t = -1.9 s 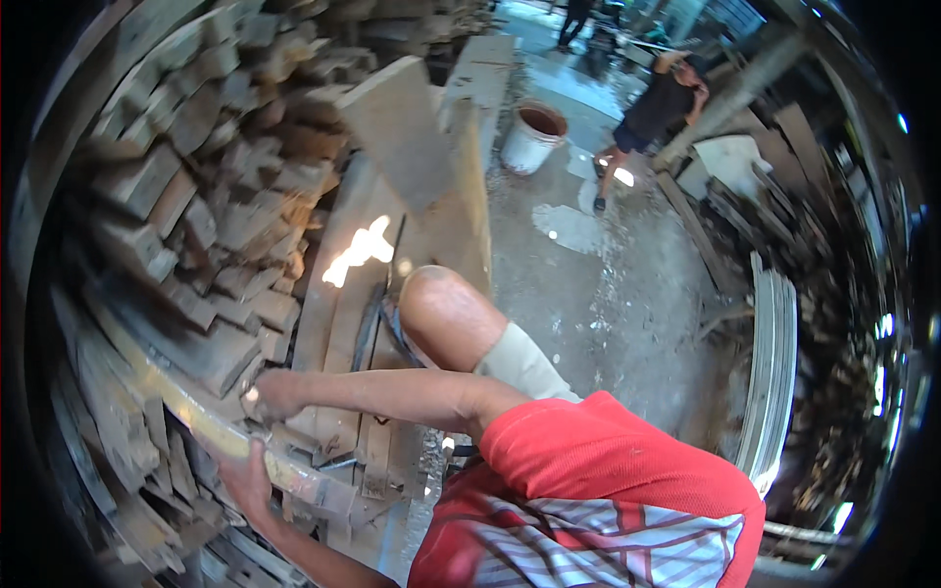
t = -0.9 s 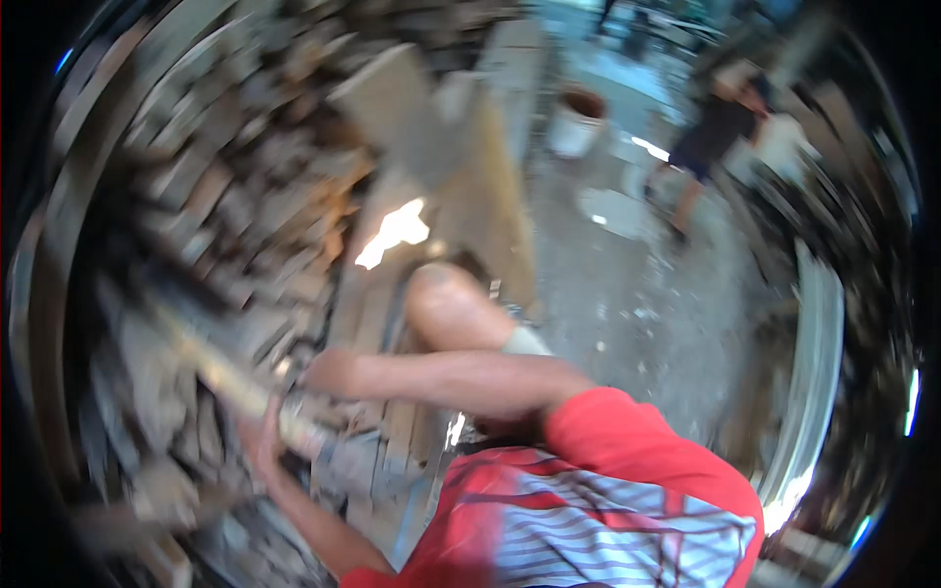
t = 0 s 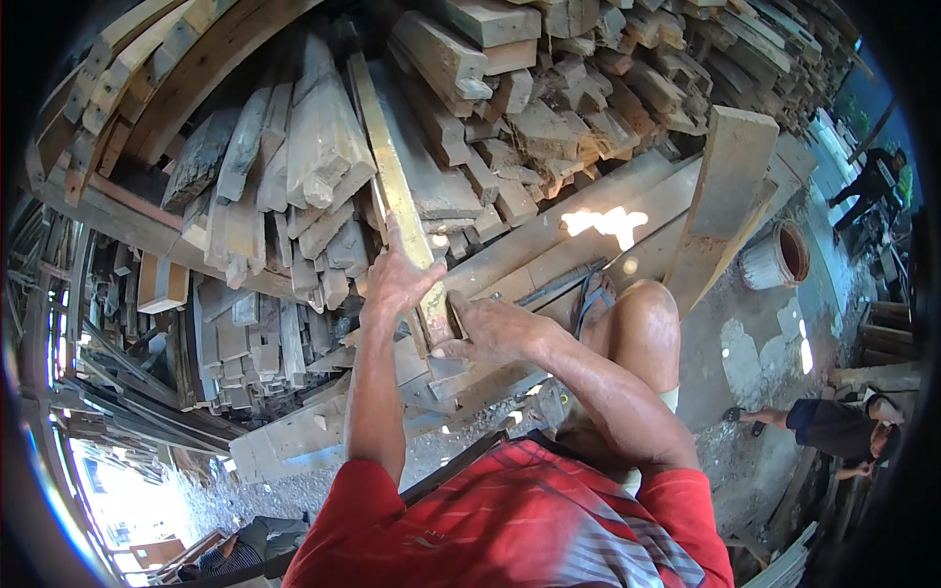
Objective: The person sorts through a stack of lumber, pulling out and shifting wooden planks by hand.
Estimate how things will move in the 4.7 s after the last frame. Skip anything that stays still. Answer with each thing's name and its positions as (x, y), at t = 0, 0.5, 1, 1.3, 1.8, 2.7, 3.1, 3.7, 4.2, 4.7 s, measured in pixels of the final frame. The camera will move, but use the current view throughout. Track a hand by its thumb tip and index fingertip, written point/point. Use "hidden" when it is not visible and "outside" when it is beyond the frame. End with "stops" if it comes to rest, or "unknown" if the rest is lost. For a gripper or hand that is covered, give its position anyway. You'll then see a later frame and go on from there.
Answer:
long yellow-edged plank with tenon: (397, 198) (392, 190) (390, 192) (388, 205) (399, 207) (425, 206) (418, 214) (416, 206) (434, 191) (414, 177)
left hand: (440, 271)/(382, 218) (439, 270)/(383, 218) (449, 268)/(391, 214) (460, 269)/(406, 216) (446, 260)/(391, 227) (441, 303)/(448, 308) (429, 308)/(443, 309) (441, 307)/(457, 296) (464, 273)/(460, 279) (464, 261)/(441, 266)
right hand: (439, 356)/(460, 305) (436, 357)/(458, 309) (437, 350)/(464, 307) (444, 325)/(460, 289) (464, 318)/(472, 284) (467, 313)/(487, 290) (456, 316)/(480, 297) (478, 292)/(498, 295) (499, 256)/(500, 273) (486, 230)/(481, 258)

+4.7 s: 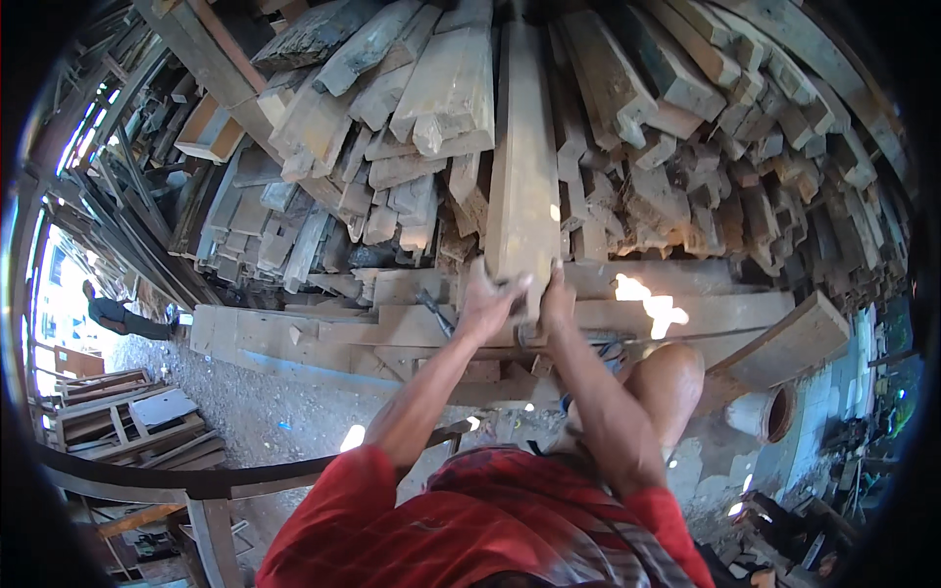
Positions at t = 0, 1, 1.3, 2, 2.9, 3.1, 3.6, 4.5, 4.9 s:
long yellow-edged plank with tenon: (525, 169) (518, 144) (539, 112) (504, 80) hidden hidden hidden hidden hidden
thick dusty plank with tenon: (453, 88) (453, 88) (453, 88) (444, 68) (537, 66) (575, 89) (529, 212) (526, 108) (501, 73)
left hand: (530, 276)/(500, 264) (522, 225)/(504, 242) (446, 188)/(432, 173) (409, 129)/(364, 108) (348, 66)/(329, 41) (351, 64)/(331, 48) (353, 71)/(332, 52) (349, 69)/(330, 51) (353, 81)/(330, 58)
right hand: (559, 255)/(538, 275) (517, 242)/(528, 250) (533, 186)/(554, 190) (443, 131)/(471, 139) (584, 117)/(579, 139) (648, 149)/(628, 169) (573, 349)/(542, 353) (575, 172)/(540, 192) (482, 148)/(510, 157)

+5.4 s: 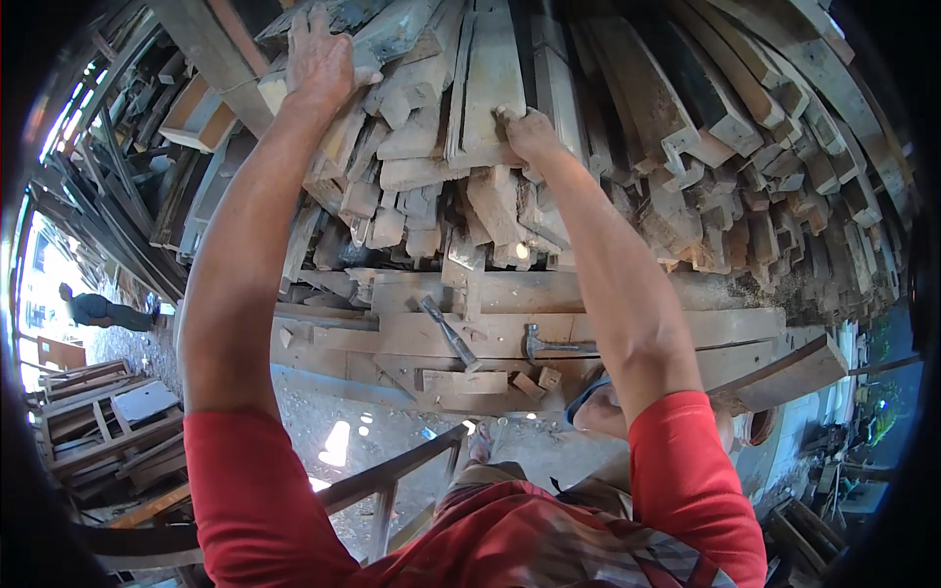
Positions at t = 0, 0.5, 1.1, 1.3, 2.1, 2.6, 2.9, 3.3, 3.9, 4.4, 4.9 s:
pale grooved plank with mortise hole: (488, 91) (598, 206) (603, 236) (602, 239) (560, 232) (561, 223) (543, 131) (550, 108) (551, 88) (562, 111) (562, 111)
left hand: (372, 74)/(340, 45) (368, 73)/(334, 44) (361, 74)/(329, 47) (357, 74)/(329, 46) (364, 77)/(335, 47) (360, 80)/(329, 55) (360, 72)/(332, 35) (357, 73)/(328, 42) (357, 79)/(328, 39) (337, 63)/(316, 4) (329, 41)/(315, 7)
right hand: (494, 122)/(520, 111) (676, 277)/(674, 263) (682, 361)/(679, 374) (679, 361)/(670, 373) (585, 391)/(557, 394) (602, 342)/(571, 342) (615, 179)/(648, 176) (546, 186)/(582, 156) (524, 122)/(538, 113) (572, 427)/(575, 390) (617, 397)/(632, 359)

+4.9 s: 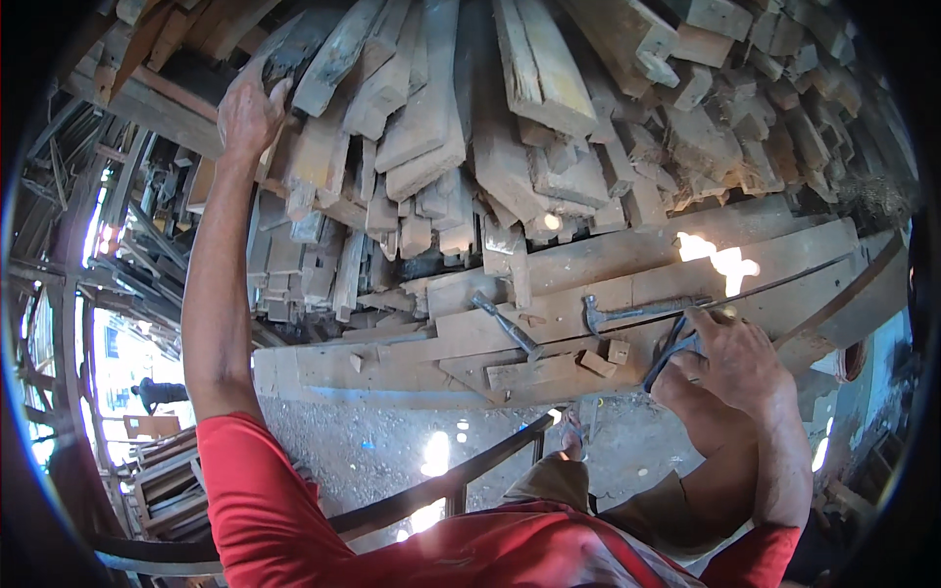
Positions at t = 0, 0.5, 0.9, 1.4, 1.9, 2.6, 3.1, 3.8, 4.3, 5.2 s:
blue-white painted grooved plank: (338, 56) (338, 56) (338, 56) (338, 56) (338, 56) (338, 56) (498, 10) hidden hidden outside
weathered grey plank with rotten end: (294, 51) (286, 56) (286, 51) (269, 74) (274, 70) (369, 70) stops
left hand: (288, 79)/(264, 56) (273, 64)/(222, 67) (272, 70)/(254, 85) (221, 97)/(239, 118) (232, 82)/(252, 98) (280, 127)/(196, 78) (327, 167)/(293, 130) (306, 127)/(294, 108) (313, 121)/(300, 101) (322, 142)/(304, 127)
right hand: (681, 364)/(694, 315) (709, 358)/(721, 305) (703, 380)/(722, 328) (678, 366)/(689, 301) (655, 380)/(668, 327) (688, 352)/(702, 299) (498, 102)/(502, 39) (689, 280)/(694, 270) (683, 297)/(689, 278) (491, 44)/(511, 22)

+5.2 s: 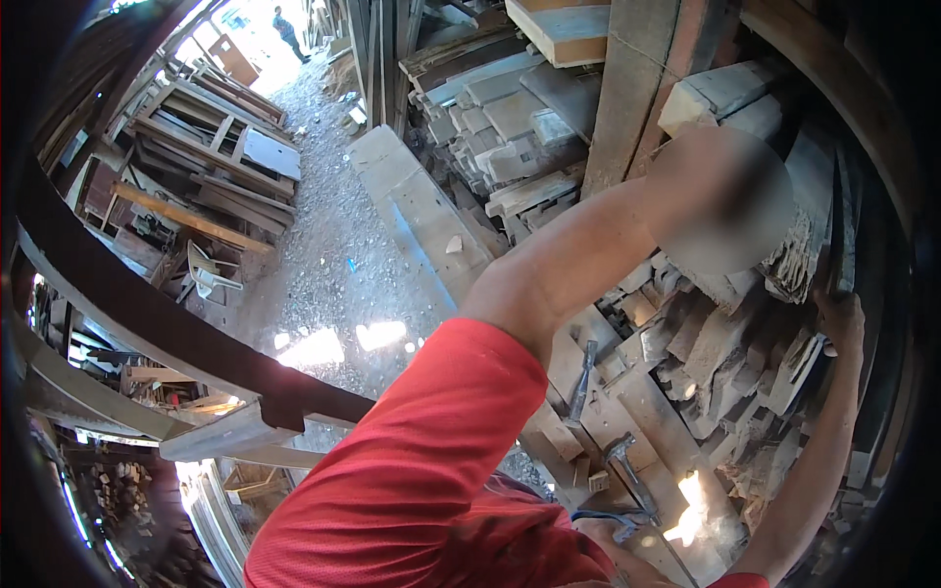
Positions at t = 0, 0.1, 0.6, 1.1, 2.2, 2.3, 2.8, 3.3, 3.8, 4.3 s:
blue-white painted grooved plank: (844, 228) (843, 230) (862, 255) (854, 445) (802, 457) (809, 453) (819, 434) (803, 413) (798, 423) (845, 373)
left hand: (712, 169)/(715, 139) (713, 165)/(715, 137) (726, 184)/(722, 143) (713, 170)/(709, 136) (712, 170)/(707, 133) (710, 163)/(703, 129) (755, 281)/(753, 258) (702, 485)/(738, 434) (717, 474)/(745, 433) (818, 389)/(849, 365)
right hand: (820, 296)/(837, 301) (817, 296)/(834, 304) (827, 314)/(834, 332) (810, 515)/(790, 541) (694, 537)/(756, 527) (694, 536)/(759, 530) (745, 494)/(786, 490) (722, 487)/(750, 476) (698, 487)/(730, 485) (813, 414)/(827, 413)

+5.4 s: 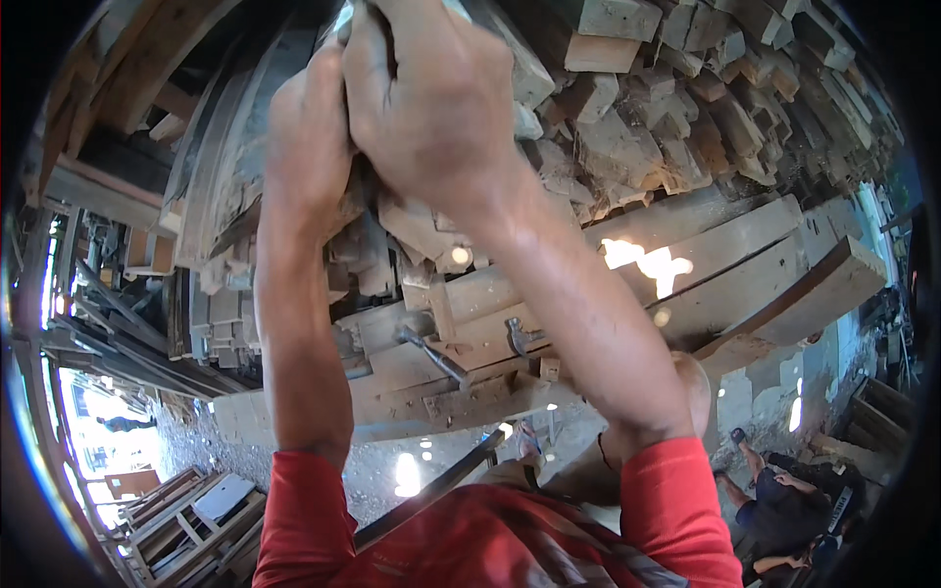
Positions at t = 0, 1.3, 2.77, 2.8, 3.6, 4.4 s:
blue-white painted grooved plank: (353, 18) (395, 26) (391, 28) (393, 35) (409, 42) (372, 70)
left hand: (350, 37)/(378, 69) (368, 58)/(374, 119) (464, 80)/(430, 41) (470, 95)/(432, 51) (403, 58)/(400, 67) (224, 202)/(200, 215)
right hand: (373, 29)/(377, 18) (387, 100)/(371, 52) (432, 126)/(422, 93) (433, 135)/(419, 98) (407, 105)/(411, 87) (264, 140)/(306, 149)

